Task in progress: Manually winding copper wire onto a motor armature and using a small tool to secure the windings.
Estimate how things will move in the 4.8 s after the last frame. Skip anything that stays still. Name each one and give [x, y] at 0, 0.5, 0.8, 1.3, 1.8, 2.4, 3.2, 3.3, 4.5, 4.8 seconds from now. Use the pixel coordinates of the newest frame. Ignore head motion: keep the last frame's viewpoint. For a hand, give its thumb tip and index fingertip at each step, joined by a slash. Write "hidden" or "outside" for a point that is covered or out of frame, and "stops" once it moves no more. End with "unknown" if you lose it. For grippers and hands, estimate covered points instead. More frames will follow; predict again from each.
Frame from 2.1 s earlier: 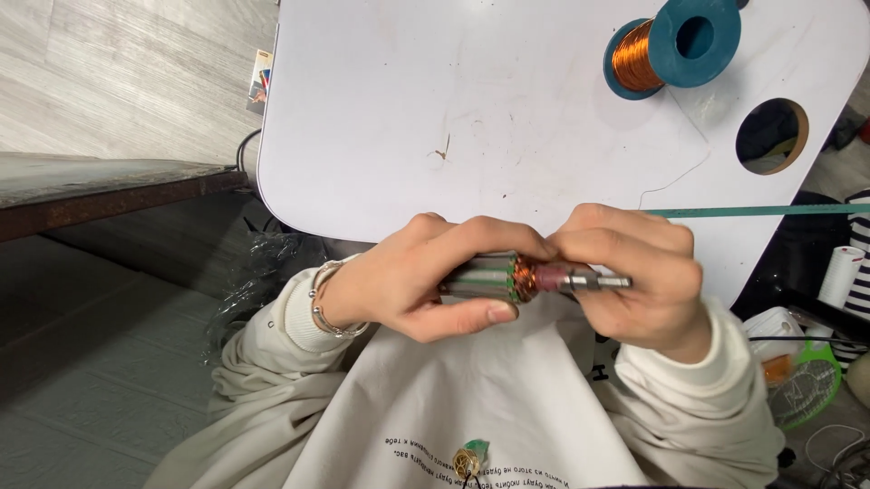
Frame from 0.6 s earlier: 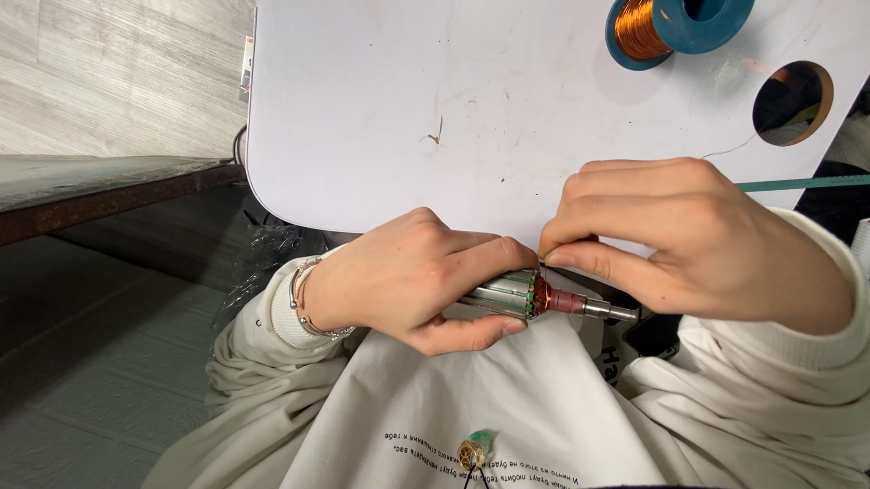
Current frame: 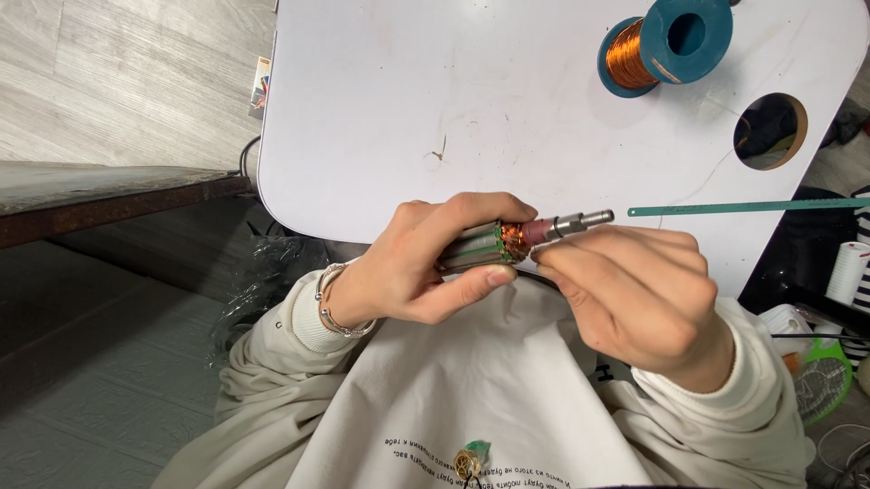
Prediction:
motor armature with copper windings: [506, 242] [519, 252] [521, 284] [520, 279] [517, 256] [525, 238] [523, 252] [517, 246] [504, 254] [506, 260]
thin copper wire strand: [531, 255] [674, 195] [676, 170] [663, 168] [663, 186] [664, 222] [601, 213] [601, 220] [653, 196] [655, 196]
left hand: [506, 272]/[524, 216] [514, 273]/[535, 224] [518, 309]/[532, 259] [518, 306]/[532, 261] [514, 279]/[531, 250] [524, 259]/[562, 213] [521, 283]/[530, 229] [517, 277]/[525, 228] [498, 286]/[522, 237] [503, 292]/[527, 244]
right hand: [546, 257]/[546, 246] [563, 250]/[551, 262] [553, 260]/[557, 266] [574, 277]/[560, 272] [570, 297]/[572, 301] [551, 291]/[555, 301] [647, 206]/[623, 203] [717, 193]/[693, 191] [594, 259]/[600, 243] [630, 246]/[625, 240]

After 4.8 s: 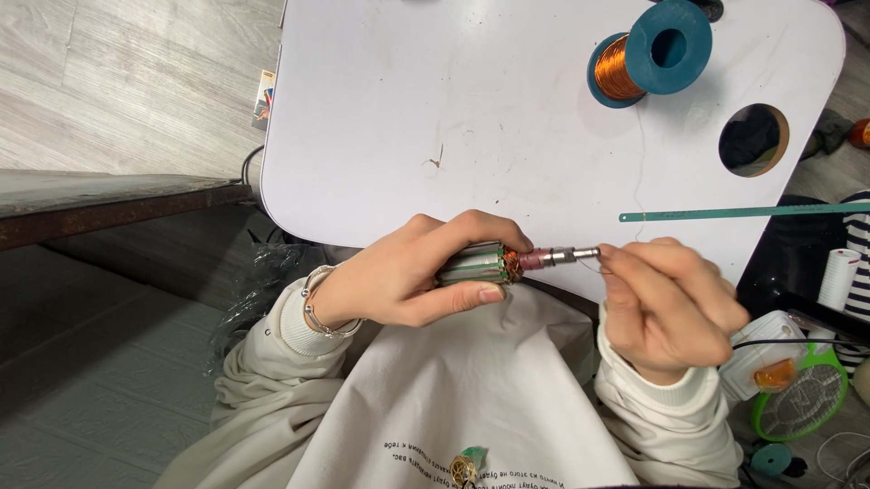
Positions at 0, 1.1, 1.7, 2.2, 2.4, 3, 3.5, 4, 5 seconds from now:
thin copper wire strand: [640, 204] [626, 187] [637, 193] [611, 205] [600, 204] [590, 207] [607, 209] [596, 214] [596, 214]
left hand: [497, 293]/[520, 249] [495, 293]/[514, 253] [498, 291]/[522, 246] [498, 288]/[516, 241] [498, 287]/[515, 239] [490, 289]/[505, 238] [495, 293]/[508, 247] [495, 286]/[509, 240] [492, 271]/[506, 232]
right hand: [618, 252]/[613, 246] [562, 269]/[566, 258] [543, 265]/[557, 258] [542, 273]/[546, 265] [546, 275]/[539, 264] [553, 277]/[539, 265] [542, 289]/[557, 265] [539, 292]/[540, 265] [550, 281]/[533, 261]

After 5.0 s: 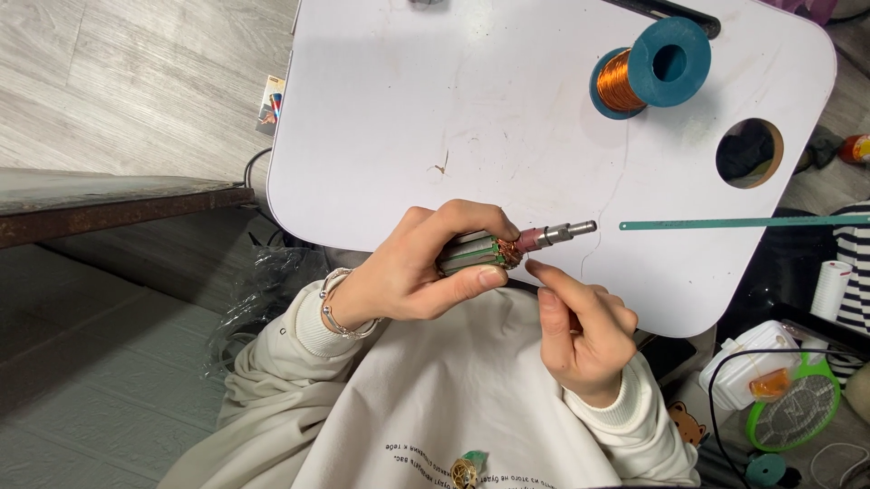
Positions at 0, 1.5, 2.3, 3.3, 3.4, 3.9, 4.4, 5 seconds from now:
motor armature with copper windings: [499, 250] [514, 236] [506, 238] [494, 195] [494, 197] [491, 199] [476, 195] [508, 251]
thin copper wire strand: [601, 217] [684, 235] [616, 150] [636, 221] [610, 217] [598, 217] [613, 225] [671, 200]
left hand: [501, 270]/[515, 232] [516, 254]/[513, 218] [514, 261]/[528, 204] [504, 217]/[511, 176] [504, 218]/[509, 175] [504, 221]/[503, 178] [490, 214]/[486, 170] [518, 264]/[506, 223]
right hand: [554, 282]/[538, 263] [558, 259]/[557, 288] [547, 227]/[525, 225] [534, 258]/[558, 223] [529, 258]/[540, 220] [533, 255]/[526, 207] [548, 247]/[537, 229] [542, 242]/[540, 234]

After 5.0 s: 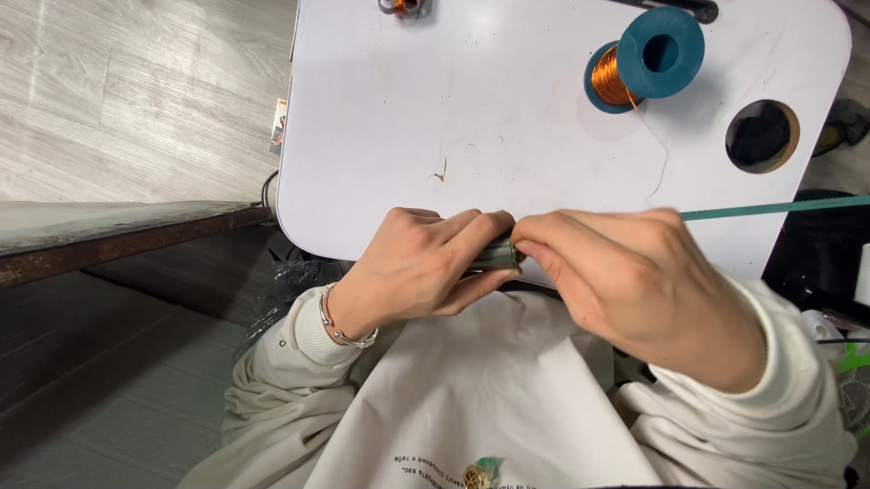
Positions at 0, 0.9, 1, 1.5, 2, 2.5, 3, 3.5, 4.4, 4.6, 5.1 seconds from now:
motor armature with copper windings: [500, 254] [496, 258] [494, 252] [500, 254] [500, 254] [475, 240] [483, 229] [504, 281] [504, 273] [495, 264] [491, 235]
thin copper wire strand: [654, 193] [561, 166] [581, 158] [581, 158] [581, 158] [661, 183] [637, 207] [636, 197] [597, 181] [614, 184] [614, 194]
left hand: [511, 266]/[498, 226] [505, 280]/[510, 230] [502, 274]/[507, 226] [508, 272]/[513, 227] [509, 269]/[509, 223] [475, 261]/[495, 221] [493, 246]/[500, 207] [514, 301]/[512, 255] [509, 305]/[502, 240] [504, 289]/[517, 231] [506, 259]/[512, 207]
right hand: [529, 243]/[526, 236] [572, 200]/[574, 179] [593, 241]/[594, 235] [548, 287]/[533, 260] [547, 284]/[529, 262] [533, 250]/[527, 239] [540, 261]/[515, 255] [526, 258]/[526, 258] [533, 248]/[521, 259] [537, 237]/[526, 267] [537, 256]/[516, 268]

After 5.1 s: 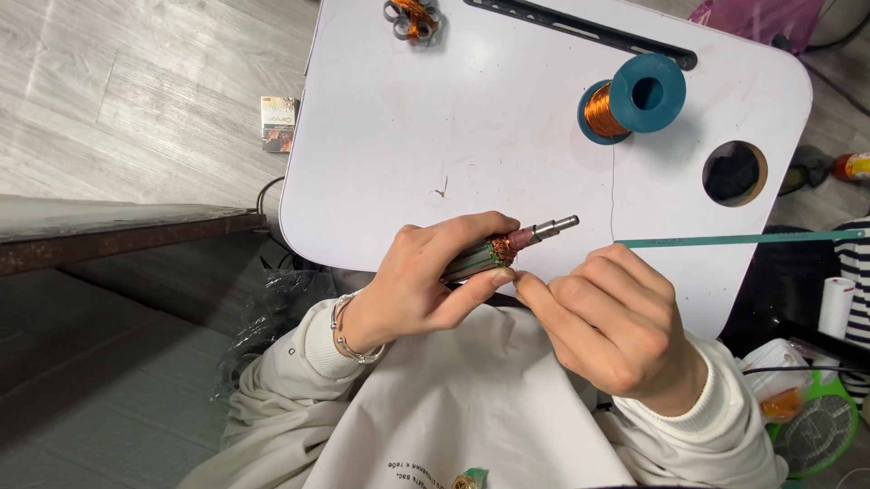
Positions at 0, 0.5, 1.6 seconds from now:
motor armature with copper windings: [496, 250] [516, 256] [511, 239]
thin copper wire strand: [612, 217] [630, 218] [610, 183]
right hand: [540, 270]/[519, 282] [547, 266]/[540, 272] [534, 260]/[541, 253]

